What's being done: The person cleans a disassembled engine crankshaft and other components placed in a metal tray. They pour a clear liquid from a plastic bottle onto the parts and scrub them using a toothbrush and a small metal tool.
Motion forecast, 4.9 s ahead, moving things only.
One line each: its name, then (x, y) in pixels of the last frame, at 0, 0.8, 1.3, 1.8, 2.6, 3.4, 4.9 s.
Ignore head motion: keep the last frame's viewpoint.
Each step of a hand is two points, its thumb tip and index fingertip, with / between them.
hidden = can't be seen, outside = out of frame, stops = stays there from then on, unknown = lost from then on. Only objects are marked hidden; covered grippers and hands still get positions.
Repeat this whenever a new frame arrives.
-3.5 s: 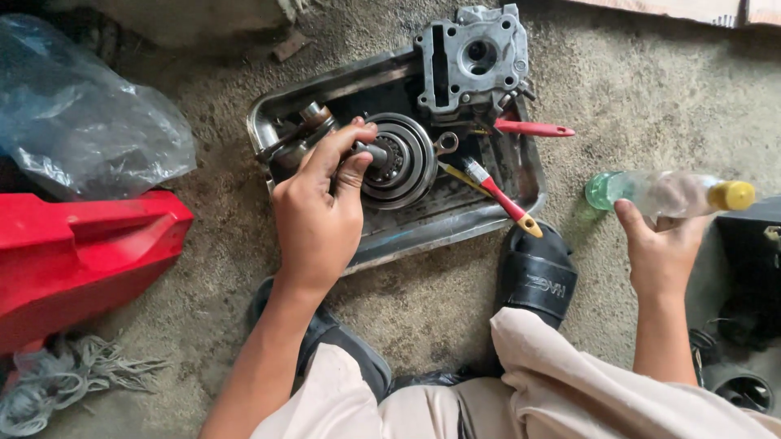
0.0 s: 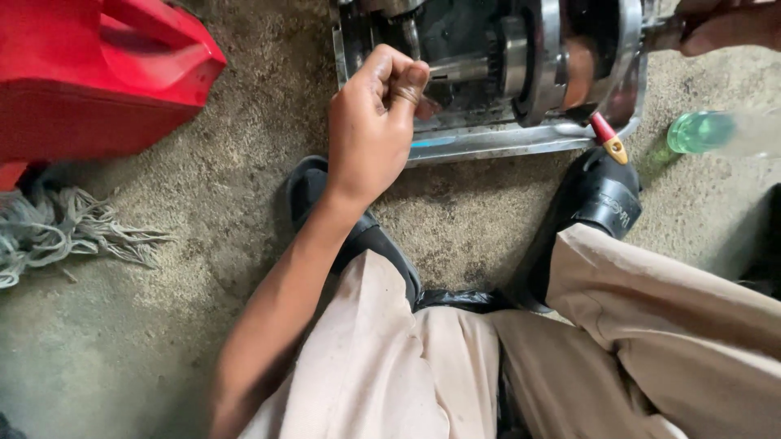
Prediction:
steel crankshaft with bearings and copper-coloured connecting rod: (567, 61) (534, 67) (540, 61) (524, 77) (517, 84) (526, 70) (528, 64)
left hand: (427, 66)/(418, 87) (465, 111)/(466, 99) (451, 108)/(439, 84) (490, 64)/(505, 21) (510, 80)/(531, 47) (551, 46)/(564, 12) (540, 32)/(553, 5)
right hand: (731, 81)/(728, 74) (645, 44)/(641, 40) (619, 31)/(624, 35) (582, 64)/(586, 67) (561, 8)/(558, 25) (611, 75)/(601, 23) (628, 194)/(635, 189)

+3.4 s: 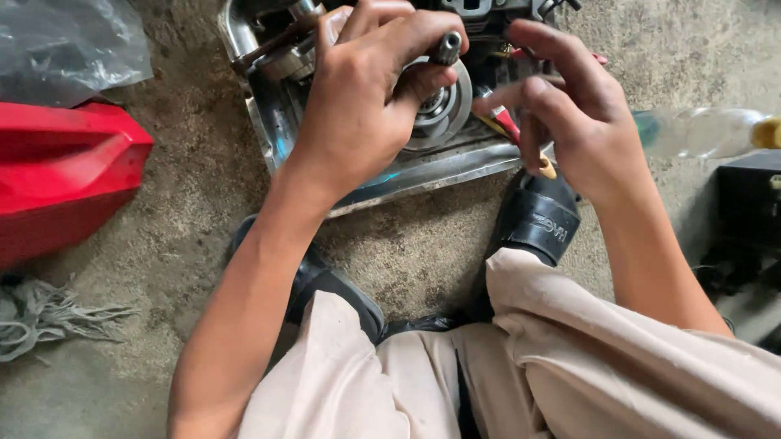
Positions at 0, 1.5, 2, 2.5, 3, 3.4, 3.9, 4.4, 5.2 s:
steel crankshaft with bearings and copper-coloured connecting rod: (433, 104) (434, 97) (433, 103) (435, 107) (436, 111) (435, 112) (441, 112) (462, 81) (432, 85)
clear plastic bottle with yellow cap: (696, 133) (696, 133) (675, 126) (567, 142) (560, 139) (608, 87) (664, 103) outside outside
left hand: (455, 75)/(456, 43) (442, 62)/(444, 38) (450, 67)/(450, 38) (447, 71)/(448, 42) (449, 77)/(452, 45) (447, 76)/(447, 43) (449, 79)/(452, 37) (470, 72)/(481, 19) (431, 71)/(439, 33)
right hand: (535, 85)/(521, 29) (592, 186)/(601, 179) (650, 146)/(714, 114) (539, 181)/(539, 102) (535, 177)/(541, 100) (589, 152)/(612, 84) (639, 120)/(689, 90) (510, 113)/(517, 8) (469, 230)/(428, 166)

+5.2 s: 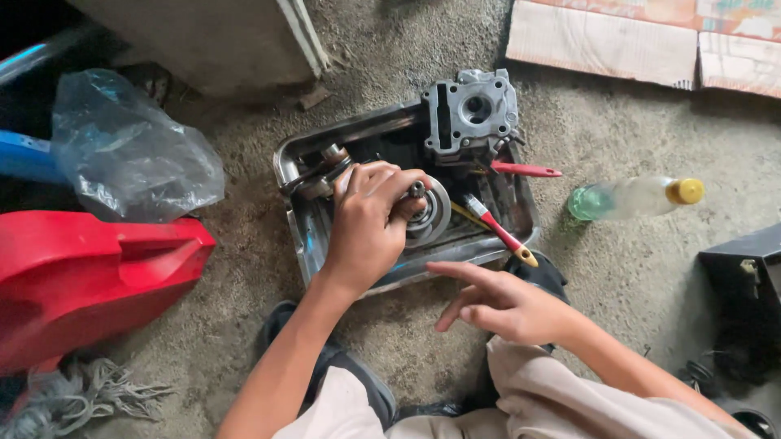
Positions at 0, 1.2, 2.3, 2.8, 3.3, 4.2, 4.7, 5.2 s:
clear plastic bottle with yellow cap: (632, 198) (539, 242) (531, 240) (523, 238) (615, 197) (631, 201) stops
left hand: (421, 201)/(423, 180) (421, 204)/(421, 185) (423, 208)/(424, 187) (424, 210)/(427, 189) (424, 207)/(426, 186) (418, 212)/(436, 191) (421, 203)/(432, 185) (413, 203)/(418, 185)
right hand: (467, 314)/(431, 264) (514, 283)/(503, 222) (524, 275)/(506, 211) (517, 273)/(499, 207) (582, 199)/(619, 181) (462, 220)/(450, 167) (455, 333)/(415, 277) (460, 273)/(436, 249)

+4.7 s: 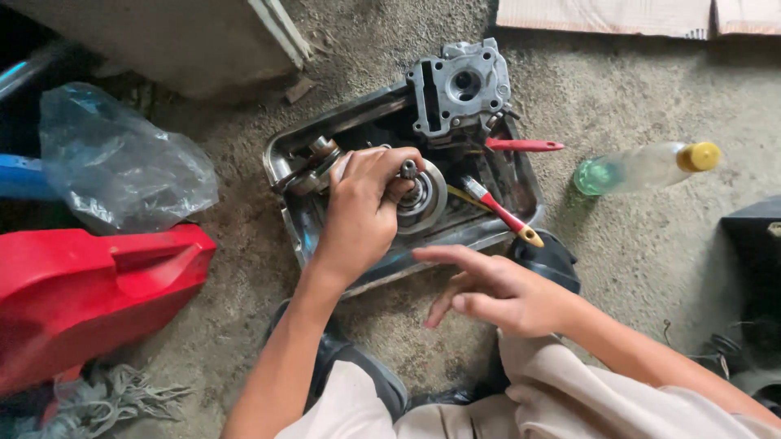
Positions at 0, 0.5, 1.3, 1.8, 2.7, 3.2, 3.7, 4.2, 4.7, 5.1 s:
clear plastic bottle with yellow cap: (644, 167) (644, 167) (644, 167) (644, 167) (644, 167) (644, 167) (644, 167) (636, 164) (522, 233) (505, 226)
left hand: (412, 181)/(419, 161) (402, 182)/(405, 163) (393, 179)/(396, 160) (395, 181)/(399, 155) (412, 183)/(402, 156) (395, 174)/(398, 165) (396, 181)/(411, 156) (400, 174)/(403, 156) (405, 179)/(412, 155) (411, 180)/(414, 153)
right hand: (456, 315)/(412, 259) (461, 251)/(434, 228) (533, 223)/(532, 215) (528, 230)/(519, 226) (543, 222)/(532, 218) (584, 216)/(581, 206) (606, 188)/(695, 155) (605, 177)/(642, 155) (510, 272)/(508, 219) (491, 266)/(503, 214)

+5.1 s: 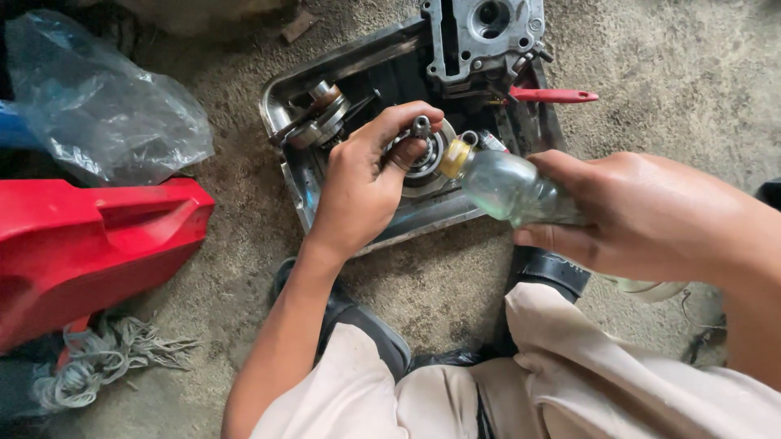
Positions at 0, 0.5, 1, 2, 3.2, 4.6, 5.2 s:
clear plastic bottle with yellow cap: (552, 204) (552, 212) (554, 205) (541, 214) (527, 214) (523, 216) (512, 217)
left hand: (428, 142)/(433, 110) (430, 143)/(430, 111) (424, 144)/(429, 110) (417, 149)/(428, 112) (414, 148)/(424, 113) (422, 158)/(423, 118) (413, 154)/(418, 110)
right hand: (511, 243)/(528, 185) (525, 246)/(550, 211) (518, 235)/(546, 205) (513, 244)/(543, 208) (518, 240)/(529, 182) (532, 244)/(532, 183) (514, 243)/(514, 181)

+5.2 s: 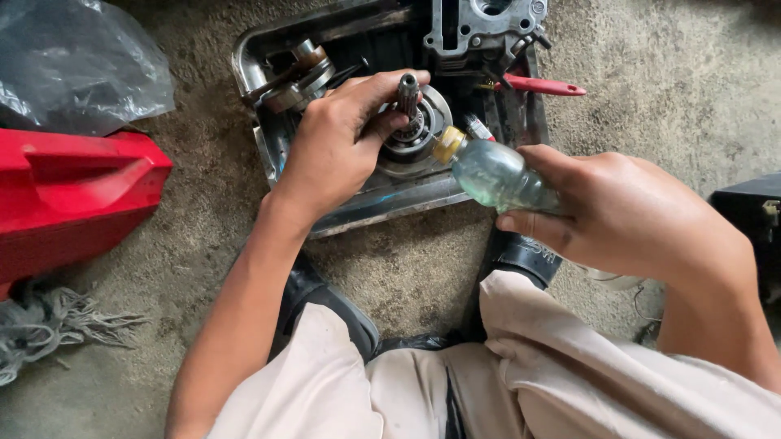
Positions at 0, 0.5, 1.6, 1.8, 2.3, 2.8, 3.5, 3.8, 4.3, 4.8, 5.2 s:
steel crankshaft with bearings and copper-coloured connecting rod: (412, 130) (418, 134) (423, 140) (425, 138) (429, 133) (427, 136) (444, 148) (440, 149) (455, 134) (503, 129) (478, 102)
clear plastic bottle with yellow cap: (537, 193) (538, 197) (549, 206) (564, 198) (632, 114) (657, 111) (687, 115) stops
left hand: (405, 122)/(417, 73) (413, 129)/(412, 88) (426, 139)/(436, 99) (430, 138)/(434, 102) (434, 133)/(436, 96) (443, 131)/(439, 94) (442, 146)/(451, 124) (463, 163)/(464, 135) (349, 189)/(361, 166) (357, 178)/(383, 151) (326, 145)/(343, 124)
right hand: (501, 226)/(505, 163) (496, 230)/(504, 165) (525, 238)/(542, 199) (542, 228)/(548, 180) (598, 151)/(644, 109) (619, 124)/(669, 99) (497, 176)/(481, 173) (446, 164)/(434, 176) (487, 124)/(465, 116) (669, 90)/(649, 103) (634, 60)/(614, 78)

